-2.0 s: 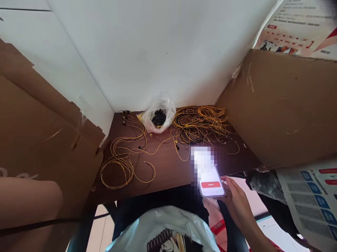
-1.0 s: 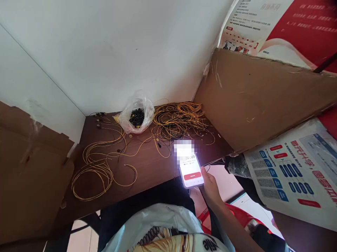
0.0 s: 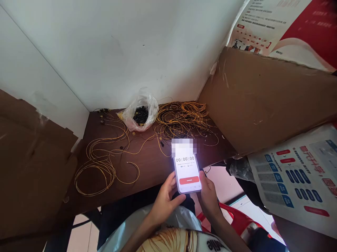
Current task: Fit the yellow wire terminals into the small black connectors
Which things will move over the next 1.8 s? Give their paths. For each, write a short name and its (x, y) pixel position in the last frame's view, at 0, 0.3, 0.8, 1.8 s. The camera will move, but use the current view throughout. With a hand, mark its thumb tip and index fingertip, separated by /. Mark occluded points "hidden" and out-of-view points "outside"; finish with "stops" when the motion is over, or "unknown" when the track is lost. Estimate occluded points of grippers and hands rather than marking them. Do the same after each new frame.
smartphone with lit screen: (186, 167) (186, 167) (186, 167) (200, 216)
left hand: (188, 196)/(180, 170) (188, 197)/(181, 171) (187, 197)/(181, 172) (166, 241)/(179, 200)
right hand: (200, 170)/(188, 175) (201, 171)/(188, 176) (200, 172)/(188, 177) (214, 197)/(213, 204)

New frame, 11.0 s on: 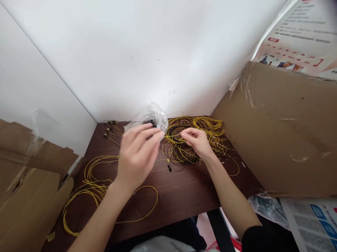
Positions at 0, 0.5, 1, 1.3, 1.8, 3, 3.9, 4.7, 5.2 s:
yellow and black wire with terminals: (171, 133) (167, 146) (162, 145) (162, 145) (162, 145) (164, 149) (163, 148) (167, 145) (171, 148)
left hand: (158, 145)/(166, 134) (165, 151)/(168, 150) (157, 147)/(159, 147) (157, 147)/(159, 148) (156, 146)/(158, 147) (162, 150)/(163, 151) (163, 149)/(165, 150) (165, 150)/(167, 147) (161, 149)/(165, 146)
right hand: (181, 134)/(181, 135) (169, 145)/(169, 145) (168, 146)/(168, 145) (167, 146)/(167, 145) (168, 145)/(169, 145) (166, 149)/(166, 150) (166, 150)/(166, 147) (180, 133)/(180, 134) (200, 127)/(201, 127)

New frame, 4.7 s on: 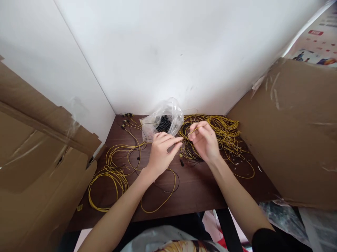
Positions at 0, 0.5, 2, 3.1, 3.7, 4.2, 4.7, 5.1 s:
yellow and black wire with terminals: (185, 138) (192, 140) (168, 149) (170, 149) stops
left hand: (182, 143)/(184, 141) (180, 141)/(183, 138) (173, 137)/(175, 129) (171, 136)/(172, 138) (169, 134)/(170, 138) (167, 134)/(168, 137) (170, 137)/(172, 138) (169, 140)/(171, 140)
right hand: (199, 127)/(199, 129) (226, 121)/(226, 122) (172, 138)/(173, 138) (172, 140)/(172, 141) (173, 139)/(172, 138) stops

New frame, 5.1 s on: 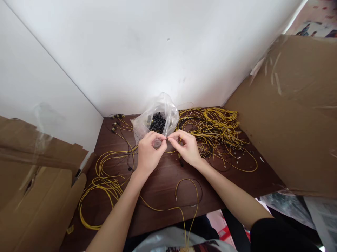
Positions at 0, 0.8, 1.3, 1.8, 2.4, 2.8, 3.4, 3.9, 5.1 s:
left hand: (164, 141)/(166, 141) (164, 140)/(167, 139) (162, 139)/(165, 139) (164, 139)/(165, 139) (170, 141)/(173, 140) (173, 143)/(176, 142) (166, 139)/(167, 138) (167, 139)/(165, 131) (167, 139)/(168, 136)
right hand: (170, 139)/(169, 140) (169, 139)/(170, 141) (169, 140)/(168, 139) (174, 135)/(164, 138) (167, 144)/(168, 149) (170, 142)/(167, 143) (167, 142)/(165, 140) (169, 140)/(169, 140) (168, 142)/(169, 142)

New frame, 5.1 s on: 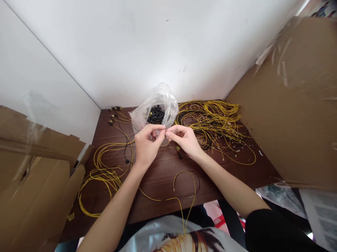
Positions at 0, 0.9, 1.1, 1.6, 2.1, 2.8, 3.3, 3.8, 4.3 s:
small black connector: hidden (164, 128) (164, 128) (156, 140) (158, 142) (158, 142) hidden hidden hidden

